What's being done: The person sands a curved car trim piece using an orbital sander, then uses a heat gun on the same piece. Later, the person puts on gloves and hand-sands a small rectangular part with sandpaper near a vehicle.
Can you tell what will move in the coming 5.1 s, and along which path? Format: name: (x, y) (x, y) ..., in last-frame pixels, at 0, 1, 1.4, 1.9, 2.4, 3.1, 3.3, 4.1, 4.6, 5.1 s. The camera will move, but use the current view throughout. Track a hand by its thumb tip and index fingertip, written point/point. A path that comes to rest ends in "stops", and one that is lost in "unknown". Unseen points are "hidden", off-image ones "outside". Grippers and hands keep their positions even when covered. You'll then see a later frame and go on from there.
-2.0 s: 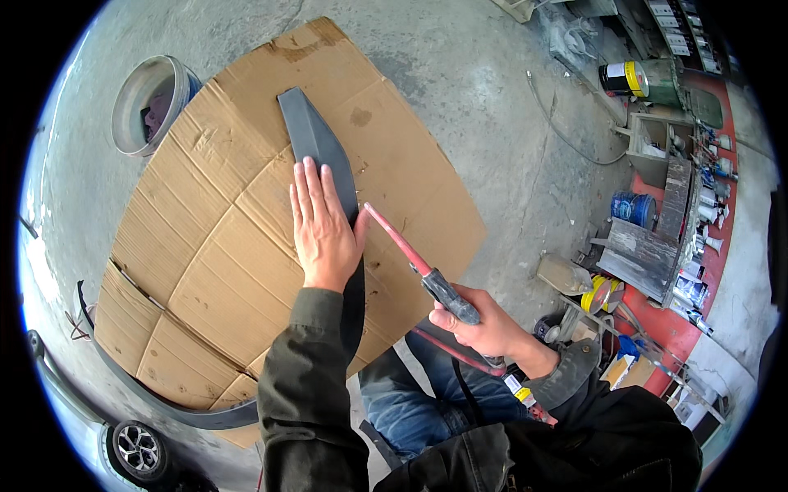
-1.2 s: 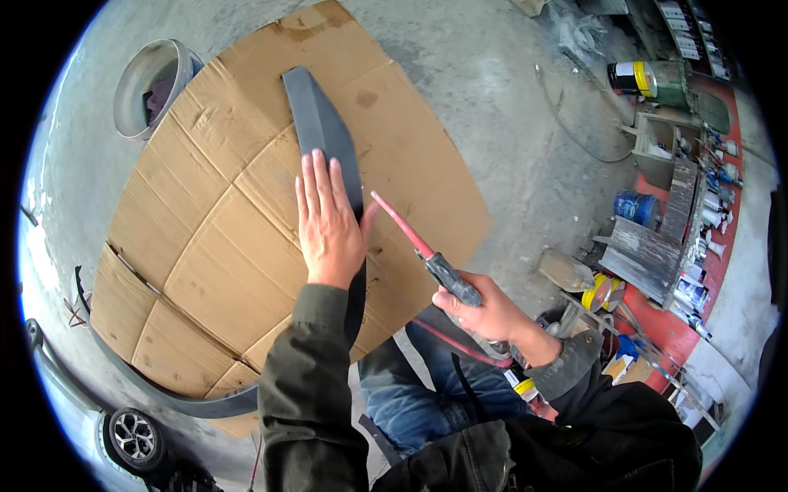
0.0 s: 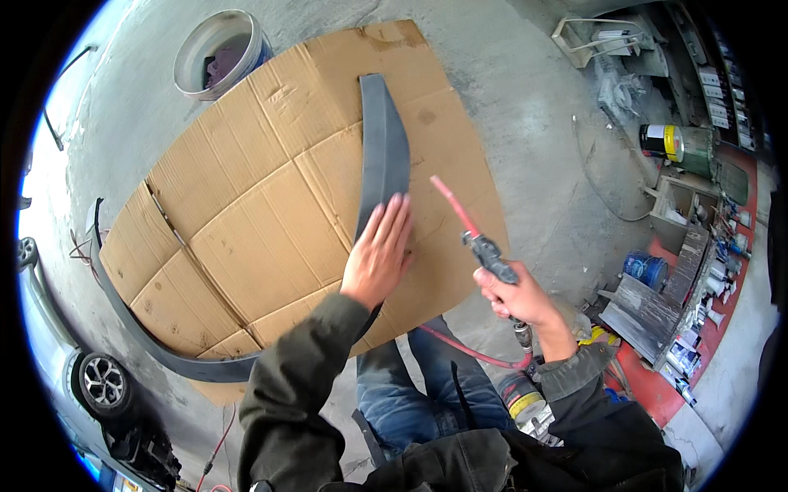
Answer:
air blow gun with red nozzle: (486, 252) (440, 228) (430, 319) (364, 449) outside outside outside outside stops
left hand: (409, 258)/(407, 210) (375, 313)/(343, 282) (363, 342)/(334, 324) (332, 418)/(334, 408) outside outside outside outside/(420, 488) outside outside
right hand: (475, 271)/(488, 287) (435, 242)/(456, 260) (426, 328)/(442, 335) (382, 445)/(380, 430) outside outside outside outside outside outside/(444, 490)

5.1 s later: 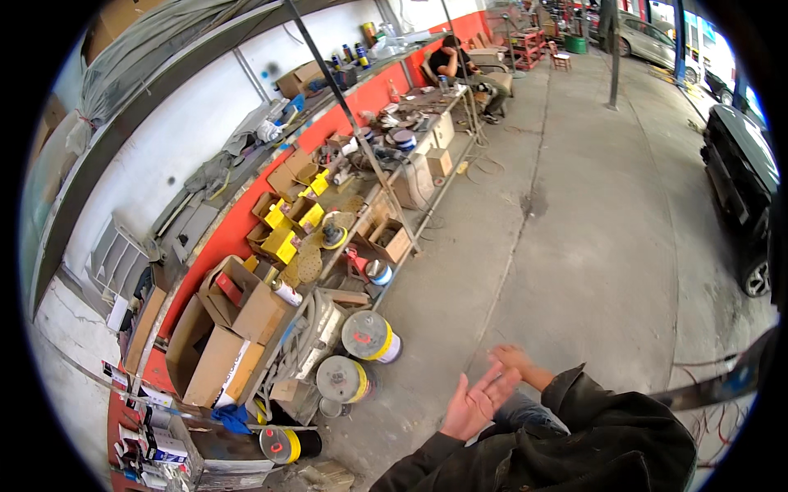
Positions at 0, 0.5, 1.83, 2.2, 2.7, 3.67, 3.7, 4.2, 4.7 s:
large yellow-stained metal scraper: hidden hidden (336, 140) (349, 146) (361, 150) (506, 160) (515, 161) (612, 184) (678, 194)
small gray metal scraper: hidden hidden (329, 143) (343, 154) (325, 172) (495, 152) (504, 154) (588, 184) (655, 187)
left hand: (471, 374)/(502, 366) (358, 242)/(353, 230) (328, 150)/(325, 139) (344, 164)/(338, 151) (325, 171)/(327, 174) (495, 153)/(500, 151) (504, 155)/(509, 153) (602, 184)/(608, 185) (666, 192)/(668, 197)
right hand: (486, 363)/(484, 357) (450, 286)/(451, 292) (337, 148)/(335, 158) (357, 147)/(345, 153) (368, 147)/(363, 149) (503, 155)/(508, 158) (512, 156)/(517, 159) (609, 182)/(612, 187) (679, 191)/(681, 197)

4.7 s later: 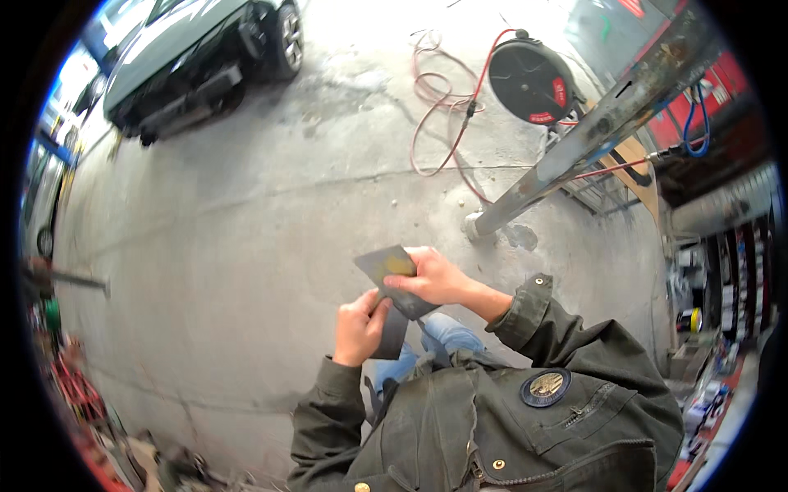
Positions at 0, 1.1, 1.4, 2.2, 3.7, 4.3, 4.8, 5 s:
large yellow-stained metal scraper: (394, 277) (506, 312) (560, 435) outside outside stops
small gray metal scraper: (389, 332) (464, 298) (528, 420) hidden outside outside stops
left hand: (387, 303)/(388, 294) (465, 308)/(503, 305) (523, 427)/(548, 425) (548, 490)/(535, 491) outside outside outside outside
right hand: (391, 276)/(389, 265) (510, 313)/(514, 312) (550, 439)/(550, 440) outside unknown

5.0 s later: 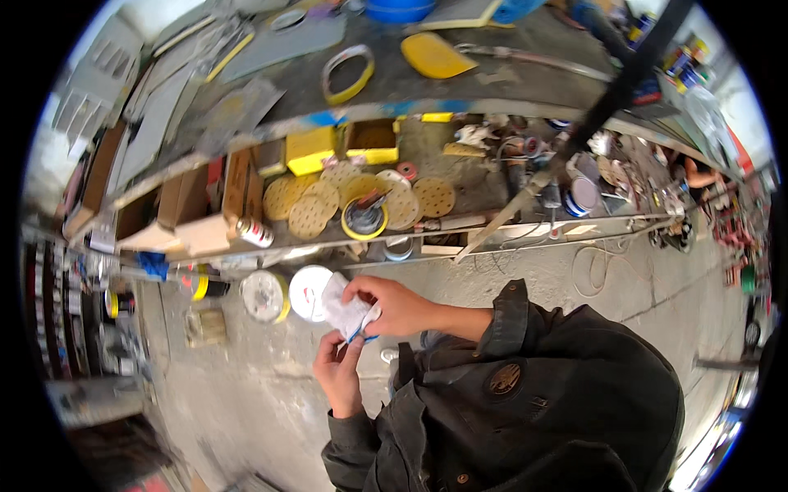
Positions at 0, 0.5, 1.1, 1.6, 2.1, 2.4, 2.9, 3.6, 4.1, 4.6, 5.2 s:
white work glove with blue cuff: (350, 309) (339, 386) outside outside outside outside outside outside outside outside outside
white work glove with blue cuff: hidden hidden (369, 441) outside outside outside (412, 485) (445, 470) hidden hidden hidden
left hand: (356, 339)/(348, 333) (323, 413)/(323, 396) outside outside outside outside outside outside outside outside outside
right hand: (368, 327)/(350, 300) (335, 364)/(315, 362) (363, 434)/(356, 440) outside outside outside outside outside/(422, 487) (431, 491)/(426, 481) (427, 489)/(419, 480) outside/(394, 491)

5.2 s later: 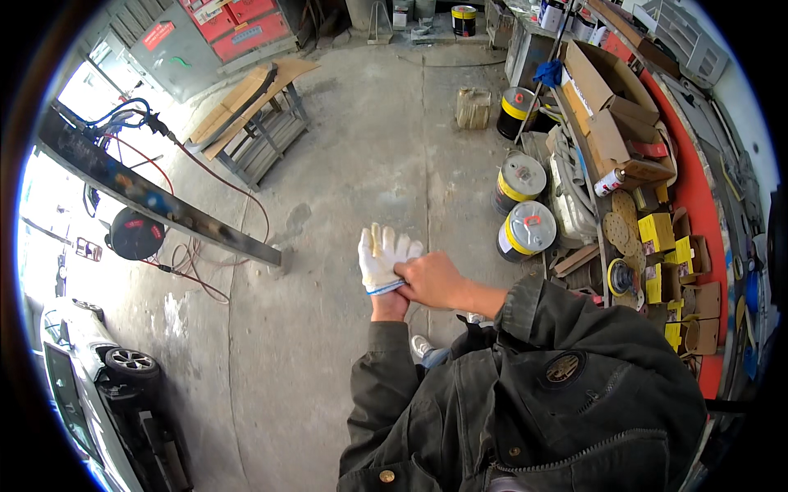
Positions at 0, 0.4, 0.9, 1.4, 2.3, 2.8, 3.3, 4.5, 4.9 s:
white work glove with blue cuff: (385, 261) (359, 267) hidden hidden hidden hidden hidden hidden hidden
white work glove with blue cuff: hidden hidden (455, 305) (459, 256) (438, 287) (428, 286) (438, 282) (448, 264) (427, 256)
left hand: (365, 248)/(372, 230) (316, 252)/(334, 223) (396, 225)/(391, 208) (439, 238)/(444, 243) (442, 278)/(442, 284) (425, 287)/(417, 295) (441, 295)/(430, 305) (459, 287)/(450, 288) (445, 277)/(439, 280)
right hand: (401, 287)/(412, 284) (394, 311)/(406, 307) (429, 256)/(436, 273) (486, 228)/(485, 236) (433, 268)/(443, 279) (435, 289)/(440, 285) (445, 295)/(441, 297) (429, 257)/(422, 266) (420, 241)/(401, 249)

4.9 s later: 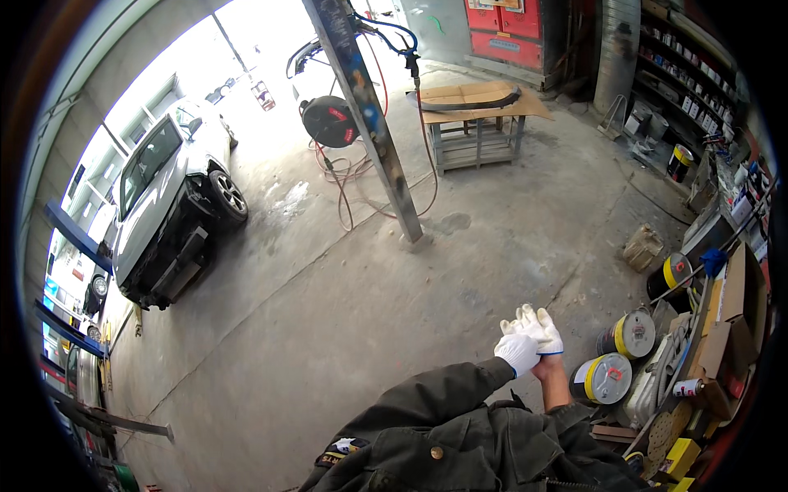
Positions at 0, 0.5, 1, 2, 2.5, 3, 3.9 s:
large yellow-stained metal scraper: hidden hidden hidden hidden hidden (698, 451) (433, 303)
white work glove with blue cuff: (539, 330) (564, 343) (583, 324) hidden hidden hidden hidden
left hand: (536, 355)/(530, 354) (552, 383)/(541, 380) (552, 376)/(545, 375) (576, 439)/(573, 440) (576, 385)/(575, 389) (573, 384)/(574, 386) (431, 315)/(455, 315)
right hand: (545, 315)/(528, 309) (582, 323)/(570, 314) (612, 303)/(592, 281) (684, 409)/(681, 411) unknown

